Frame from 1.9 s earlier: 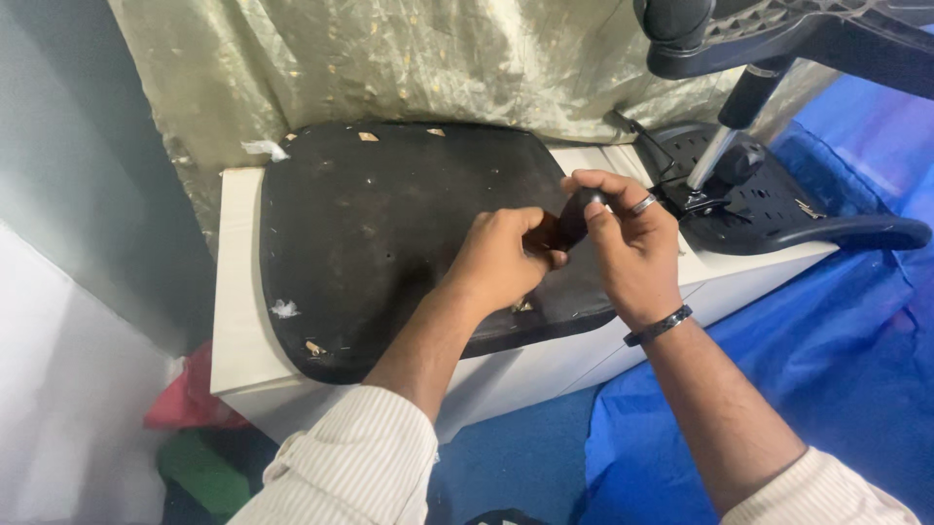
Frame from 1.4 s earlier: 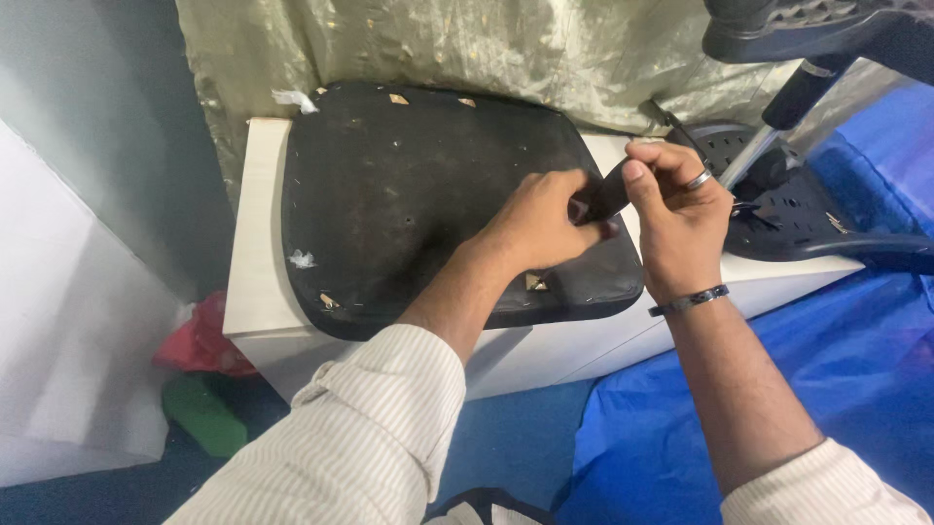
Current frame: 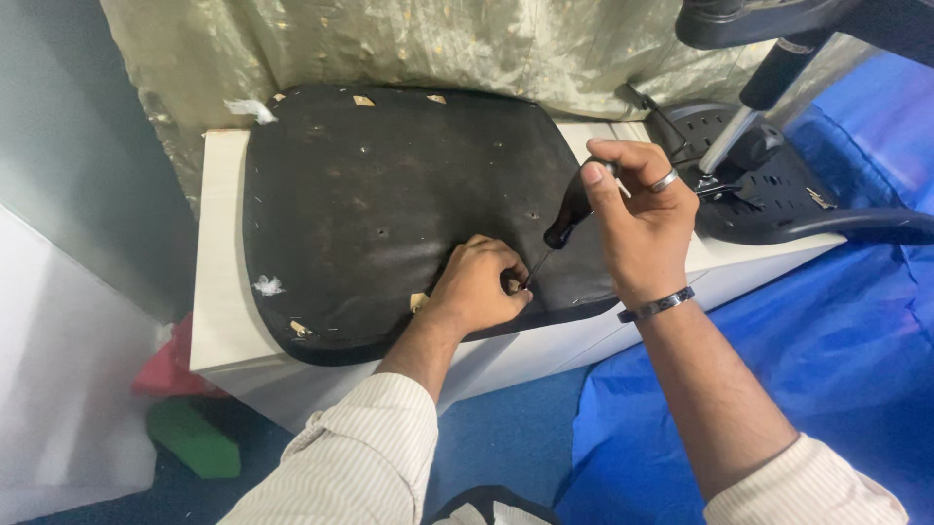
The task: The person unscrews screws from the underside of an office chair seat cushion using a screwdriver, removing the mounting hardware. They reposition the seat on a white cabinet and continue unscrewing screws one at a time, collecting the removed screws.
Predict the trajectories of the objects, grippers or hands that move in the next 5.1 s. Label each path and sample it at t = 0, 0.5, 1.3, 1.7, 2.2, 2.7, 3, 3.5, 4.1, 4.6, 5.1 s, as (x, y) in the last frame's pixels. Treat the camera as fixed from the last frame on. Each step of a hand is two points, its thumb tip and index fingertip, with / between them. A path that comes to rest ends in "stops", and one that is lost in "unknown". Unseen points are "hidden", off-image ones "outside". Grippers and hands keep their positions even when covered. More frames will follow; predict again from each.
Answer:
black-handled screwdriver: (560, 230) (561, 228) (571, 215) (575, 207) (564, 213) (573, 232) (573, 232) (565, 223) (583, 212) (572, 231) (572, 236)
left hand: (526, 295)/(518, 281) (523, 292)/(520, 282) (575, 235)/(567, 208) (575, 232)/(570, 191) (579, 240)/(566, 209) (527, 291)/(522, 276) (534, 304)/(520, 280) (528, 304)/(520, 266) (588, 243)/(565, 210) (566, 258)/(561, 240) (524, 296)/(518, 287)
right hand: (592, 167)/(598, 145) (606, 171)/(602, 152) (604, 179)/(608, 158) (597, 171)/(602, 145) (615, 171)/(609, 146) (605, 179)/(632, 157) (609, 178)/(620, 151) (603, 175)/(616, 138) (612, 168)/(619, 140) (621, 184)/(623, 143) (604, 189)/(610, 159)

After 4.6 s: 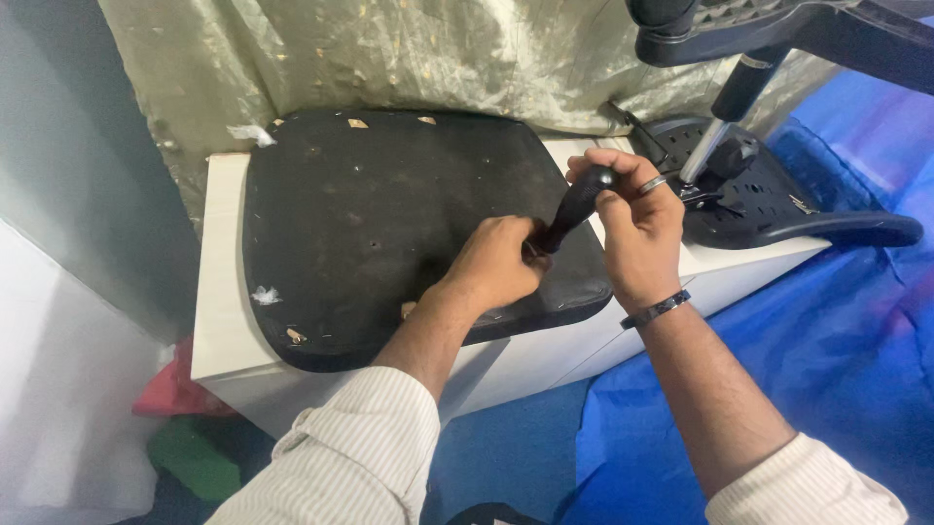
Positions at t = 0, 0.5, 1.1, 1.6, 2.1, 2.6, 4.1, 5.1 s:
black-handled screwdriver: (553, 236) (551, 240) (550, 236) (551, 227) (550, 236) (552, 228) (571, 226) (555, 295)
left hand: (550, 263)/(544, 246) (513, 303)/(507, 294) (520, 295)/(513, 277) (566, 248)/(543, 230) (510, 298)/(511, 287) (573, 240)/(553, 192) (515, 301)/(512, 294) (502, 299)/(501, 291)
right hand: (594, 190)/(594, 152) (579, 195)/(582, 167) (584, 192)/(587, 161) (570, 193)/(573, 167) (571, 190)/(574, 165) (566, 196)/(570, 172) (599, 186)/(623, 142) (508, 292)/(518, 285)

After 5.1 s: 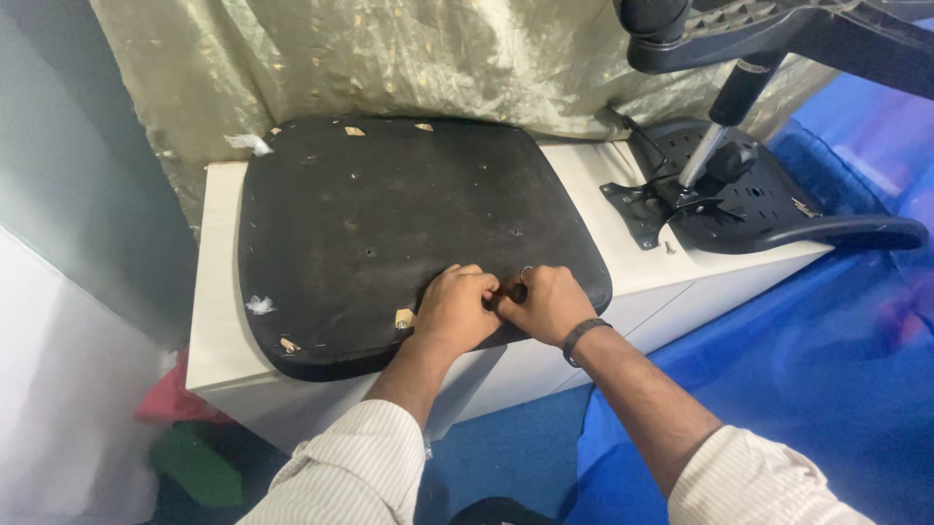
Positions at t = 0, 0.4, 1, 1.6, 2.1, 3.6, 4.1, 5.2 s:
black-handled screwdriver: (547, 303) (567, 306) (571, 313) (538, 306) (568, 306) (560, 306) (557, 305) (555, 299)
left hand: (494, 308)/(493, 300) (494, 311)/(484, 309) (496, 315)/(483, 305) (480, 312)/(481, 308) (481, 309)/(479, 312) (493, 310)/(485, 293) (478, 304)/(483, 305) (489, 308)/(485, 303)

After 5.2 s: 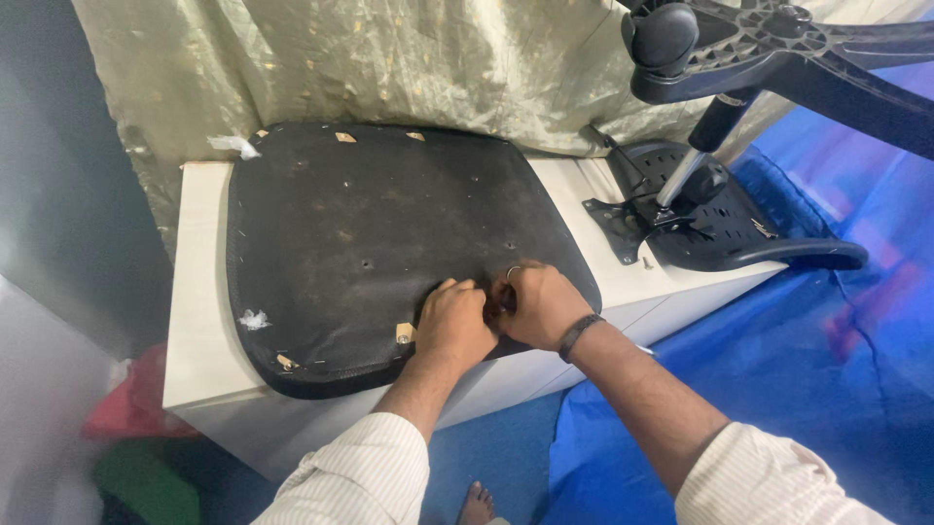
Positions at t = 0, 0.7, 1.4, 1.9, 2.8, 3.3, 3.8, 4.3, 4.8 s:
black-handled screwdriver: (552, 314) (571, 324) (599, 289) (666, 277) (658, 273) (596, 266) (458, 292) (435, 294) (426, 298)
small metal screw: hidden hidden (550, 272) (632, 273) (628, 266) hidden hidden hidden hidden
left hand: (484, 322)/(479, 316) (486, 317)/(485, 308) (543, 264)/(548, 256) (628, 270)/(618, 258) (622, 276)/(615, 250) (438, 274)/(439, 267) (386, 338)/(394, 323) (334, 285)/(360, 279) (416, 337)/(418, 328)
right hand: (501, 312)/(501, 300) (503, 310)/(514, 304) (557, 283)/(555, 271) (631, 273)/(643, 267) (634, 270)/(640, 265) (601, 222)/(619, 192) (451, 254)/(472, 206) (433, 261)/(455, 216) (428, 263)/(448, 217)

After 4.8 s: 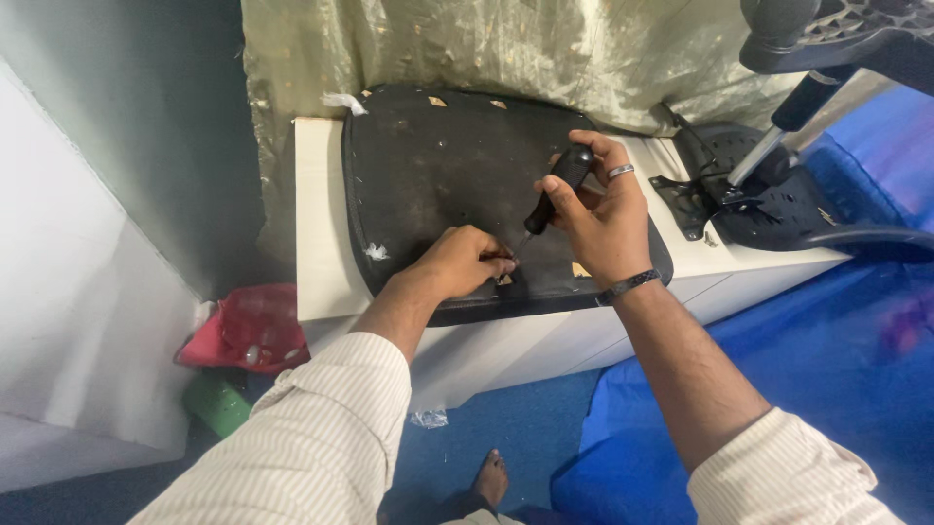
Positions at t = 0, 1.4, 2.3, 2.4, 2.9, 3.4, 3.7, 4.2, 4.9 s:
small metal screw: (504, 279) (526, 266) (529, 262) (530, 261) (526, 268) (522, 275) (522, 271) (540, 274) (540, 272)
left hand: (510, 266)/(509, 261) (519, 280)/(512, 269) (552, 238)/(531, 223) (555, 243)/(532, 221) (532, 271)/(519, 241) (510, 288)/(505, 281) (504, 286)/(503, 274) (549, 231)/(548, 223) (551, 238)/(534, 218)
right hand: (547, 181)/(573, 136) (561, 177)/(558, 153) (554, 197)/(563, 157) (552, 195)/(558, 158) (556, 185)/(554, 157) (551, 184)/(539, 165) (555, 181)/(550, 161) stops

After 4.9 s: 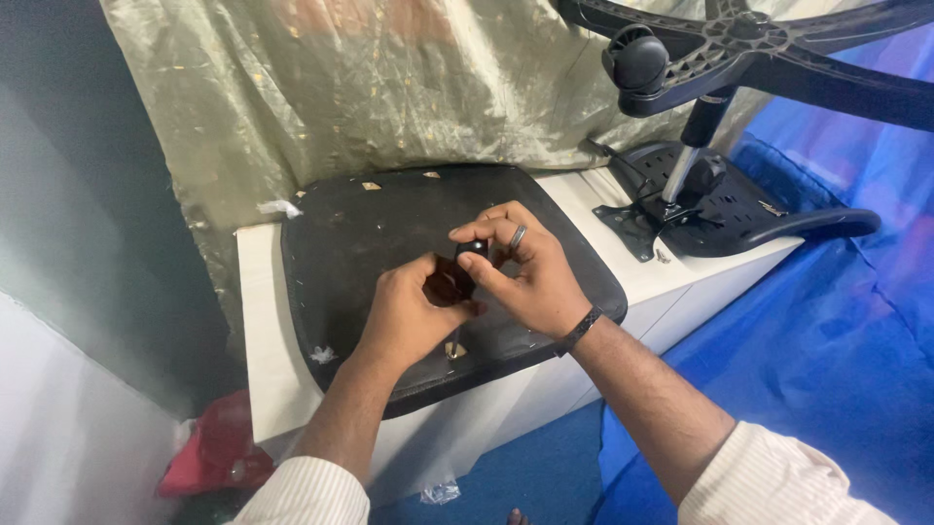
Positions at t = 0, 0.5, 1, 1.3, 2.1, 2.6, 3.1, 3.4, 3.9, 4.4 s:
black-handled screwdriver: (464, 286) (466, 282) (465, 299) (470, 301) (471, 291) (466, 290) (460, 298) (463, 297) (460, 302) (459, 306)
left hand: (478, 305)/(458, 288) (477, 300)/(468, 285) (470, 324)/(464, 303) (459, 346)/(461, 340) (477, 306)/(471, 287) (483, 304)/(465, 286) (455, 350)/(451, 343) (465, 353)/(446, 348) (466, 332)/(457, 312) (464, 342)/(462, 333)
right hand: (467, 260)/(457, 236) (476, 261)/(465, 232) (471, 271)/(464, 243) (481, 272)/(474, 245) (480, 266)/(477, 239) (476, 263)/(473, 237) (483, 263)/(473, 231) (479, 259)/(467, 236) (464, 265)/(460, 244) (475, 278)/(459, 248)

